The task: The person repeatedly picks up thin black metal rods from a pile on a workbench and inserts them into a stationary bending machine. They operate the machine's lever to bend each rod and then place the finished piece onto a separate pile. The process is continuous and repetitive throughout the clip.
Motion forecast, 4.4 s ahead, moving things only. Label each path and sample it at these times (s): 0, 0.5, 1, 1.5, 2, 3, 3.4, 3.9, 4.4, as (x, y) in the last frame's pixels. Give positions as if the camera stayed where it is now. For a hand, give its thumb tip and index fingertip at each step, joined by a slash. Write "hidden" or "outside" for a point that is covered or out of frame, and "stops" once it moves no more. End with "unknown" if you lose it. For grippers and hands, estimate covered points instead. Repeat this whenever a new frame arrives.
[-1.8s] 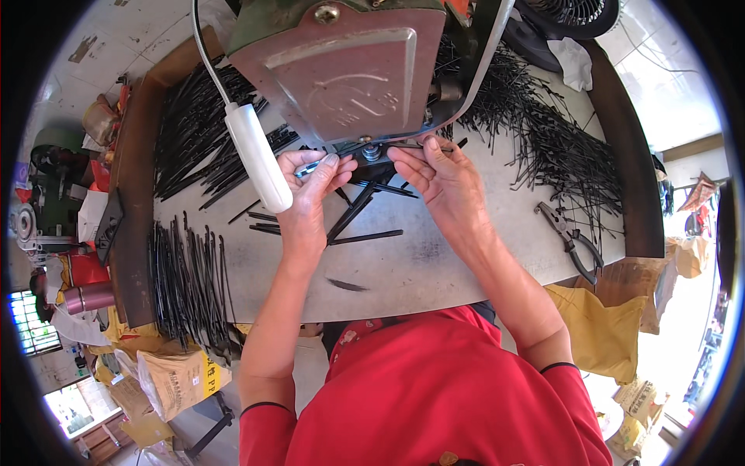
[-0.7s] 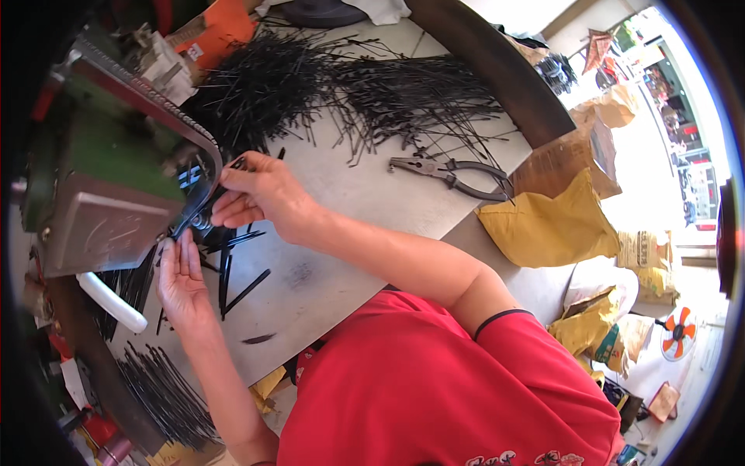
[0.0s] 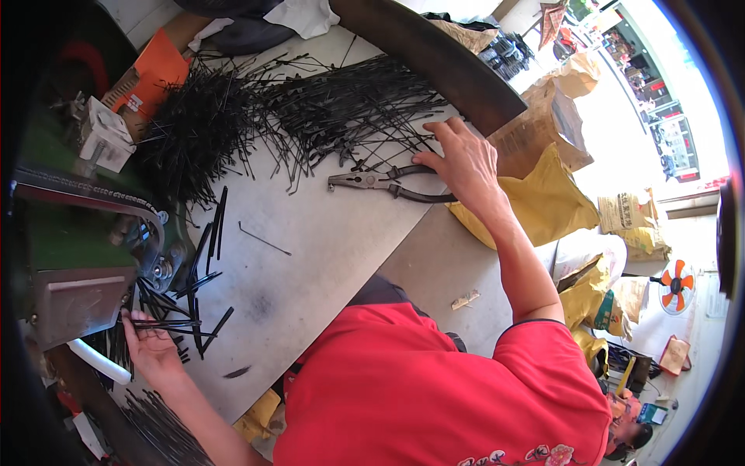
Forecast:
black hinged metal rib assembly: (163, 324) (174, 329) (184, 353) (197, 357) (196, 331) (199, 326) stops
long thin black rod: hidden hidden hidden (349, 106) (247, 298) (238, 304) stops
left hand: (126, 322)/(127, 308) (130, 320)/(131, 307) (130, 323)/(133, 308) (143, 324)/(146, 315) (163, 283)/(163, 277) (161, 273)/(164, 268) stops
right hand: (423, 154)/(434, 134) (393, 109)/(389, 101) (349, 118)/(349, 112) (325, 98)/(317, 95) (189, 278)/(199, 275) (172, 266)/(177, 269) (170, 269)/(174, 271) stops

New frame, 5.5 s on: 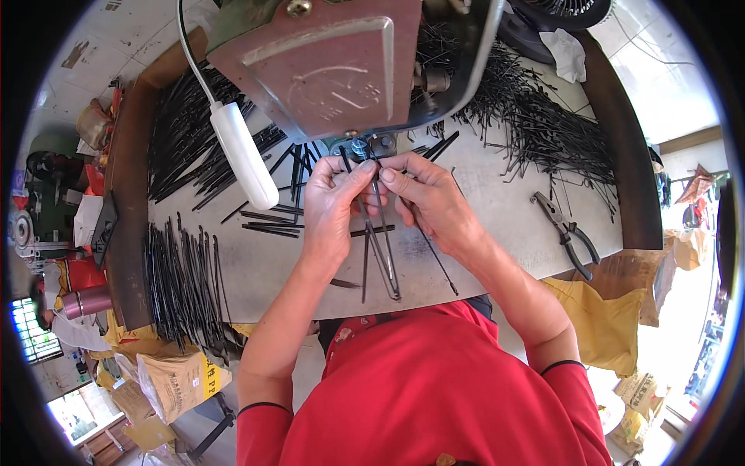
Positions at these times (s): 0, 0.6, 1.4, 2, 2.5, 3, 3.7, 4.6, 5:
black hinged metal rib assembly: (375, 227) (383, 213) (374, 215) (341, 237) (249, 288) hidden hidden hidden hidden
long thin black rod: (420, 230) (422, 214) (435, 204) (392, 240) (254, 294) hidden hidden hidden hidden
thin hooked wire: (459, 189) (459, 189) (459, 189) (459, 189) (455, 193) (452, 196) (456, 198) (418, 197) (393, 176)
short black metal channel: hidden hidden hidden hidden (347, 208) (347, 208) (349, 200) (361, 194) (346, 159)
left hand: (368, 162)/(358, 169) (368, 147)/(354, 156) (364, 147)/(349, 155) (336, 167)/(322, 169) (249, 215)/(239, 208) (346, 214)/(344, 203) (341, 215)/(335, 200) (357, 199)/(355, 194) (349, 163)/(347, 146)
right hand: (389, 173)/(379, 175) (386, 156)/(374, 161) (381, 154)/(375, 163) (357, 177)/(351, 186) (402, 198)/(389, 195) (479, 198)/(483, 195) (470, 212)/(459, 201) (428, 204)/(420, 202) (394, 178)/(392, 168)

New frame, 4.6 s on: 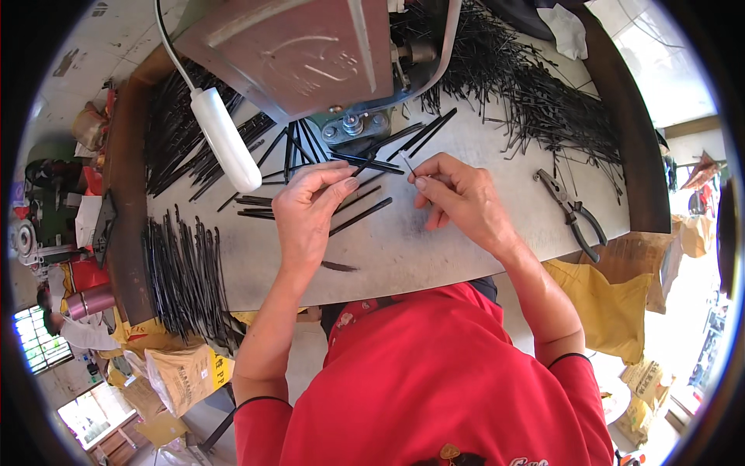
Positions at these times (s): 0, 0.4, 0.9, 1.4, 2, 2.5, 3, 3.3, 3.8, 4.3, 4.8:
thin hooked wire: (414, 176) (386, 154) (378, 141) (373, 141) (380, 140) (411, 165) (435, 234) (447, 201) (368, 143) (362, 144) (361, 143)
short black metal channel: (354, 175) (338, 140) (337, 139) (340, 137) (337, 135) (383, 175) (455, 237) (462, 212) (381, 155) (375, 156) (372, 154)
long black metal channel rib: hidden hidden hidden hidden hidden hidden hidden (233, 146) (334, 197) (340, 195) (346, 195)
left hand: (351, 180)/(349, 175) (341, 143)/(339, 127) (341, 139)/(342, 122) (344, 142)/(344, 125) (344, 138)/(345, 129) (362, 177)/(363, 169) (247, 144)/(248, 141) (250, 151)/(246, 146) (341, 139)/(340, 126) (343, 135)/(344, 122) (343, 136)/(346, 122)
right hand: (425, 183)/(417, 181) (388, 157)/(386, 146) (382, 146)/(383, 134) (378, 145)/(379, 135) (380, 143)/(373, 136) (425, 162)/(419, 156) (442, 237)/(445, 228) (451, 204)/(449, 201) (373, 134)/(366, 141) (365, 136)/(360, 137) (366, 138)/(359, 139)

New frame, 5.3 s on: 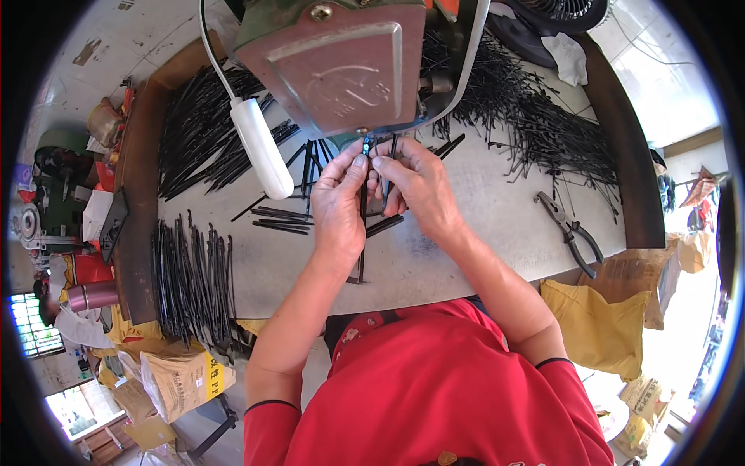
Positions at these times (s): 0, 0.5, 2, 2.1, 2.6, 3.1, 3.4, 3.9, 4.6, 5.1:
short black metal channel: (389, 172) (390, 173) (393, 174) (398, 173) (393, 175) (385, 181) (410, 144) (411, 146) (416, 147) (419, 145)
long black metal channel rib: (363, 212) (363, 212) (355, 217) (353, 223) (358, 229) (364, 218) (329, 173) (323, 158) (327, 158) (331, 159)
left hand: (362, 159)/(362, 142) (360, 158)/(360, 143) (359, 157)/(361, 146) (361, 156)/(361, 146) (360, 177)/(355, 168) (371, 219)/(368, 192) (321, 178)/(321, 168) (325, 154)/(316, 150) (330, 154)/(329, 152) (333, 155)/(331, 153)
right hand: (383, 161)/(378, 163) (385, 162)/(378, 162) (383, 155)/(382, 162) (380, 152)/(382, 159) (376, 156)/(376, 163) (378, 181)/(380, 175) (416, 142)/(414, 146) (430, 144)/(419, 143) (437, 146)/(426, 143) (438, 146)/(428, 142)

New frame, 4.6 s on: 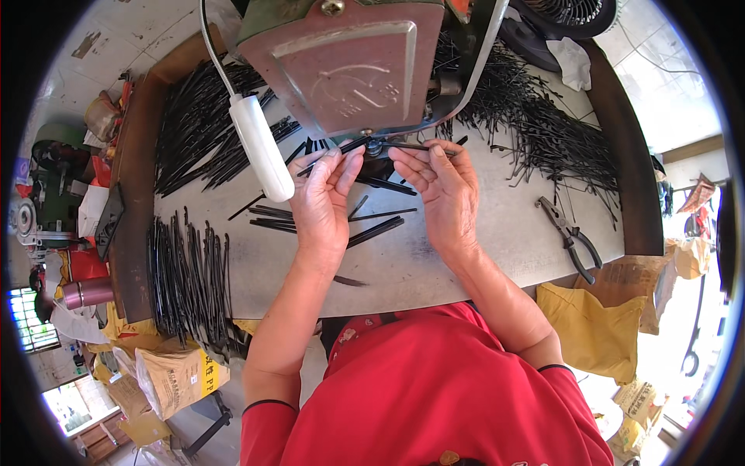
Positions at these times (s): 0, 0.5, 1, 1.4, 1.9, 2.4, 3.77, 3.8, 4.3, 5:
long black metal channel rib: (328, 157) (332, 158) (330, 157) (329, 158) (328, 159) (329, 156) (341, 229) (340, 229) (356, 230) (353, 216)
long thin black rod: hidden hidden hidden hidden hidden hidden (522, 162) (522, 161) (467, 205) (414, 229)
left hand: (331, 153)/(330, 151) (334, 154)/(332, 152) (334, 155)/(330, 152) (333, 154)/(330, 152) (333, 156)/(334, 153) (334, 151)/(332, 151) (312, 166)/(318, 164) (312, 167)/(318, 165) (357, 164)/(355, 157) (368, 150)/(363, 145)
right hand: (440, 148)/(430, 144) (442, 148)/(432, 143) (439, 146)/(429, 143) (437, 147)/(426, 146) (441, 141)/(429, 140) (436, 139)/(424, 139) (519, 160)/(515, 153) (519, 160)/(514, 153) (444, 180)/(444, 174) (385, 152)/(382, 160)

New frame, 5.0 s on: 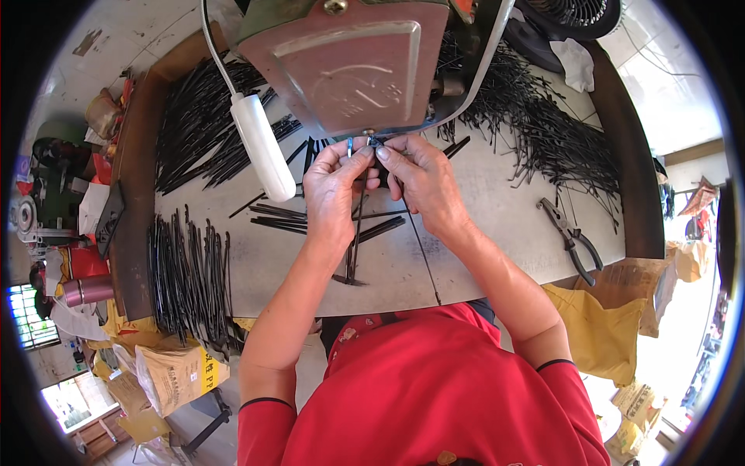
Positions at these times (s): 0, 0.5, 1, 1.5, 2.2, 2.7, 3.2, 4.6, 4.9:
long black metal channel rib: (354, 216) (354, 216) (340, 216) (380, 230) (393, 218) (395, 216) (383, 219) hidden hidden
long thin black rod: (414, 230) (417, 224) (437, 217) (428, 229) (434, 217) (427, 216) (426, 220) hidden hidden
thin hooked wire: hidden hidden hidden hidden hidden hidden hidden (432, 139) (452, 194)
left hand: (369, 149)/(365, 144) (369, 148)/(366, 143) (368, 146)/(363, 144) (378, 168)/(364, 172) (379, 151)/(363, 158) (375, 150)/(361, 157) (374, 149)/(357, 154) (335, 217)/(332, 209) (355, 214)/(356, 206)
right hand: (386, 152)/(384, 160) (385, 151)/(379, 155) (383, 149)/(381, 159) (400, 167)/(390, 172) (396, 157)/(387, 164) (394, 154)/(383, 161) (391, 155)/(381, 163) (445, 150)/(449, 149) (471, 215)/(481, 214)

